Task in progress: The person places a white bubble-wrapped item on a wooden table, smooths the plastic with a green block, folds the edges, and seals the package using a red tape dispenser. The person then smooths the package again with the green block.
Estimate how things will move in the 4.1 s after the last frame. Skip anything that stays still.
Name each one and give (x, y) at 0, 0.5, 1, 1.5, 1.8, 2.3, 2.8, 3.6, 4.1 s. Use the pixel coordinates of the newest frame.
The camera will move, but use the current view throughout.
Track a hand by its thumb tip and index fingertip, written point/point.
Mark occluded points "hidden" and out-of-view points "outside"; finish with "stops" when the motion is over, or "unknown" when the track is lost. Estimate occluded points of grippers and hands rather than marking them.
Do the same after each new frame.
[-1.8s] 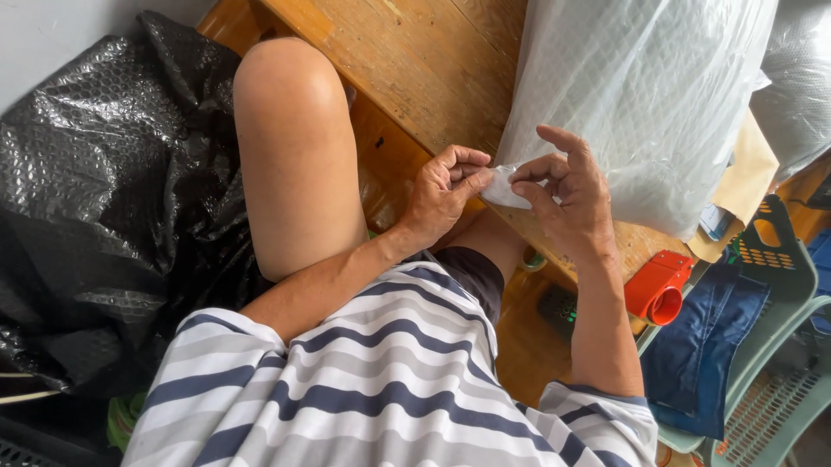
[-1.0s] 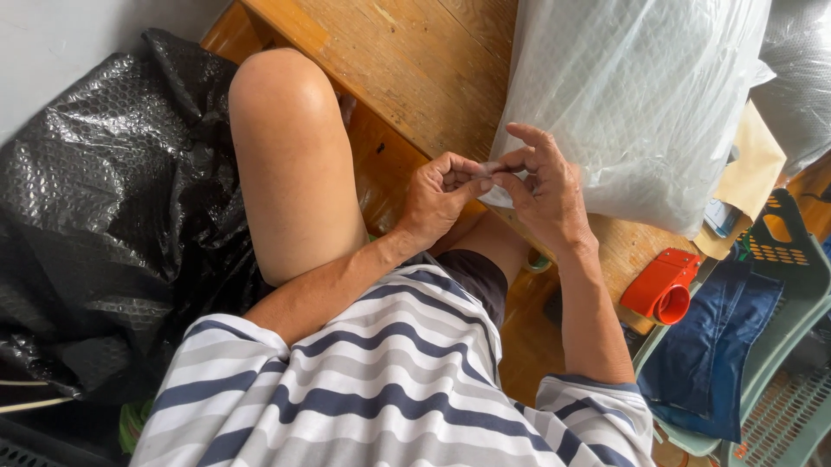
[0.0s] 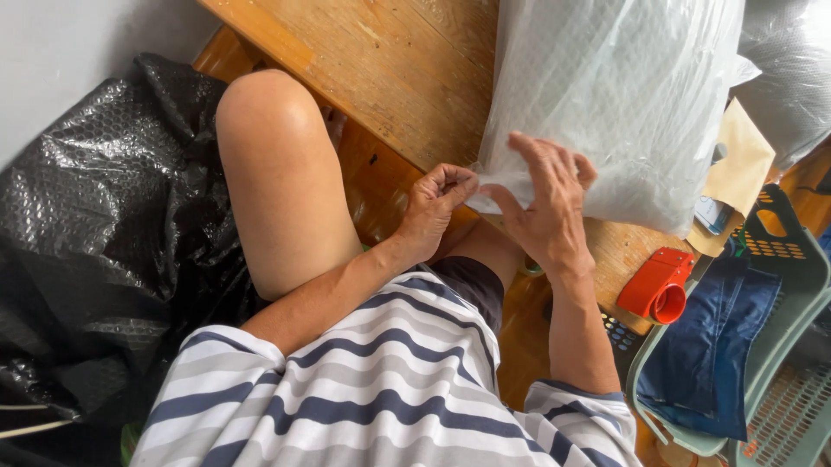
white pillow in clear plastic bag: (615, 78) (616, 63) (683, 54) outside (747, 57) (677, 89) (623, 103) (617, 118) (613, 113)
left hand: (476, 178)/(473, 176) (479, 169)/(473, 171) (589, 69)/(579, 76) (625, 109)/(677, 108) (611, 186)/(655, 192) (592, 231)/(611, 224) (550, 272)/(568, 232) (544, 280)/(543, 252) (536, 262)/(547, 245)
right hand: (480, 186)/(512, 134) (610, 124)/(640, 81) (717, 114)/(711, 71) (577, 116)/(588, 80) (671, 195)/(717, 170) (575, 234)/(620, 210) (567, 237)/(605, 221) (551, 254)/(585, 242) (554, 240)/(594, 228)

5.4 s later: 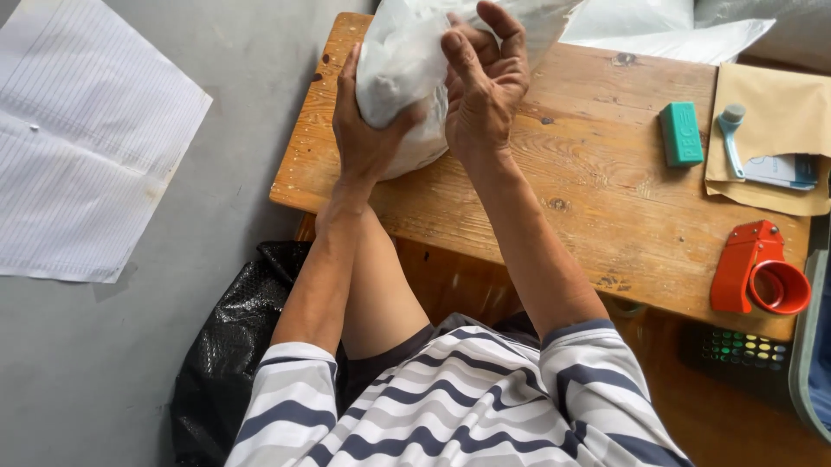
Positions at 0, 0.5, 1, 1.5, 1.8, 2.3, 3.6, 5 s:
white pillow in clear plastic bag: (448, 32) (453, 48) (422, 66) (401, 57) (394, 60) (392, 72) (421, 88) (441, 83)
left hand: (422, 107)/(354, 47) (395, 110)/(393, 104) (334, 139)/(346, 156) (354, 137)/(352, 172) (368, 139)/(374, 146) (418, 176)/(413, 182) (427, 184)/(439, 201) (433, 172)/(442, 178)
right hand: (449, 42)/(485, 8) (359, 58)/(379, 22) (340, 121)/(337, 83) (356, 121)/(350, 86) (380, 131)/(376, 91) (411, 143)/(405, 111) (418, 163)/(407, 129) (423, 141)/(429, 128)

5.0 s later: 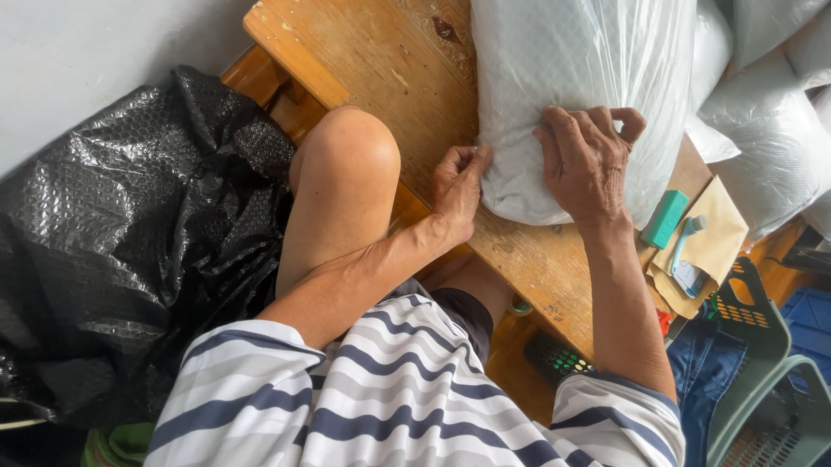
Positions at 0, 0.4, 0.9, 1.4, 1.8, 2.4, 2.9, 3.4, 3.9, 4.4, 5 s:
white pillow in clear plastic bag: (584, 65) (583, 69) (580, 76) (578, 97) (582, 93) (609, 88) (781, 103) (800, 110) (807, 119) (792, 110) (828, 120)
left hand: (486, 143)/(487, 153) (492, 150)/(478, 159) (484, 148)/(486, 161) (492, 122)/(490, 121) (473, 209)/(460, 181) (549, 100)/(530, 114) (749, 150)/(730, 134) (811, 231)/(812, 191) (783, 294)/(805, 214) (745, 288)/(804, 202) (806, 274)/outside
right hand: (533, 128)/(544, 113) (534, 132)/(552, 114) (548, 145)/(559, 121) (668, 163)/(683, 150) (674, 152)/(693, 136) (637, 190)/(594, 152) (772, 211)/(820, 180) (824, 195)/outside (821, 198)/outside outside outside

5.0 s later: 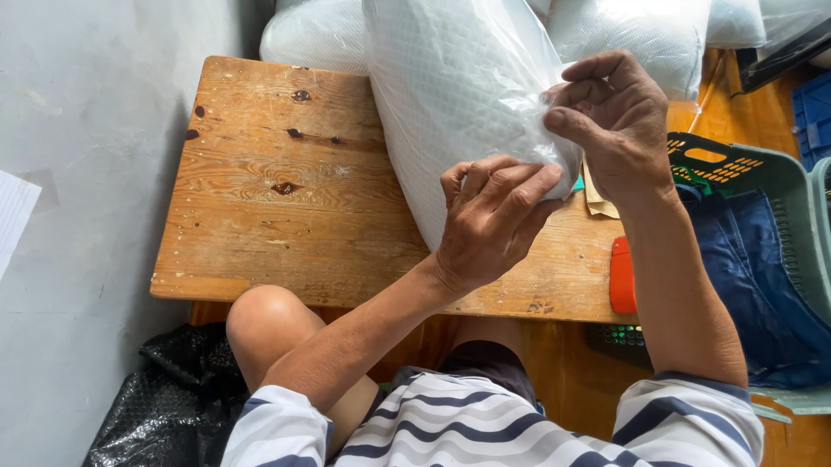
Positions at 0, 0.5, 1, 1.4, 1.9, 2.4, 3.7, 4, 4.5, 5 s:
white pillow in clear plastic bag: (465, 97) (465, 92) (466, 91) (467, 90) (468, 89) (469, 91) (478, 97) (494, 94) (467, 103) (448, 97)
left hand: (555, 192)/(554, 176) (529, 185)/(569, 178) (560, 193)/(558, 170) (533, 227)/(524, 143) (531, 222)/(513, 152) (509, 133)/(495, 94) (521, 115)/(508, 93) (539, 172)/(549, 144) (497, 142)/(470, 152) (450, 156)/(417, 139)
right hand: (544, 114)/(572, 76) (536, 124)/(561, 86) (527, 129)/(563, 87) (521, 115)/(543, 107) (539, 95)/(538, 97) (519, 108)/(534, 81) (549, 96)/(579, 65) (546, 177)/(576, 150) (477, 195)/(506, 185) (460, 192)/(466, 167)

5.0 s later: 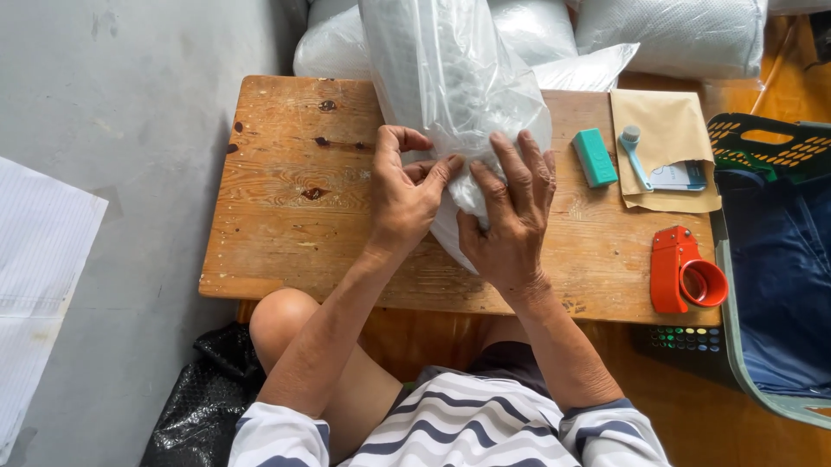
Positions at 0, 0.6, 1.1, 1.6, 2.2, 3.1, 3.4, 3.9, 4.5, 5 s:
white pillow in clear plastic bag: (451, 97) (455, 97) (454, 98) (453, 91) (377, 139) (400, 181) (403, 185) (389, 187) (395, 188) (382, 178)
left hand: (457, 155)/(425, 141) (446, 146)/(428, 147) (471, 144)/(440, 138) (458, 153)/(416, 136) (327, 162)/(292, 129) (289, 232)/(294, 246) (298, 248)/(292, 245) (282, 232)/(292, 238) (292, 228)/(295, 235) (258, 227)/(261, 244)
right hand: (468, 191)/(470, 165) (461, 192)/(486, 173) (470, 196)/(482, 177) (465, 219)/(451, 185) (451, 207)/(492, 163) (511, 241)/(502, 216) (536, 244)/(514, 223) (454, 289)/(482, 247) (487, 313)/(497, 288) (452, 326)/(459, 311)

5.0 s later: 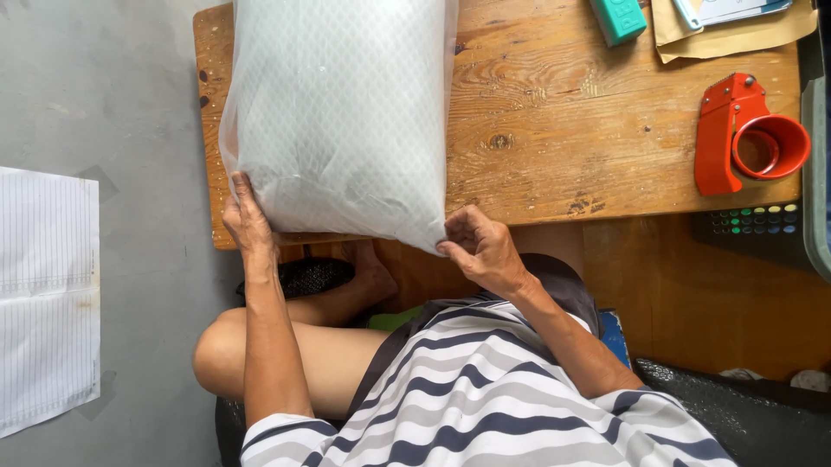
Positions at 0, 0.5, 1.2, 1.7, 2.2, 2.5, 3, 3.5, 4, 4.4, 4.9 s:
white pillow in clear plastic bag: (340, 91) (339, 118) (342, 117) (343, 119) (345, 96) (351, 106) (350, 106) (340, 111) (341, 107) (332, 106) (327, 121)
green rectangular block: (618, 16) (618, 16) (618, 16) (618, 16) (618, 16) (618, 16) outside (511, 78) (392, 178) outside (548, 10)
left hand: (233, 173)/(252, 189) (229, 162)/(254, 183) (232, 166)/(255, 186) (236, 175)/(262, 195) (237, 172)/(260, 195) (192, 177)/(177, 207) (227, 160)/(201, 196) (243, 197)/(219, 225) (322, 211)/(251, 219) (307, 221)/(251, 220) (293, 239)/(187, 229)
right hand: (442, 244)/(446, 228) (430, 253)/(450, 239) (447, 247)/(452, 247) (455, 240)/(459, 249) (433, 240)/(443, 204) (394, 321)/(393, 291) (607, 3)/outside (505, 110)/(520, 102) (408, 193)/(402, 182) outside (545, 41)/(569, 2)

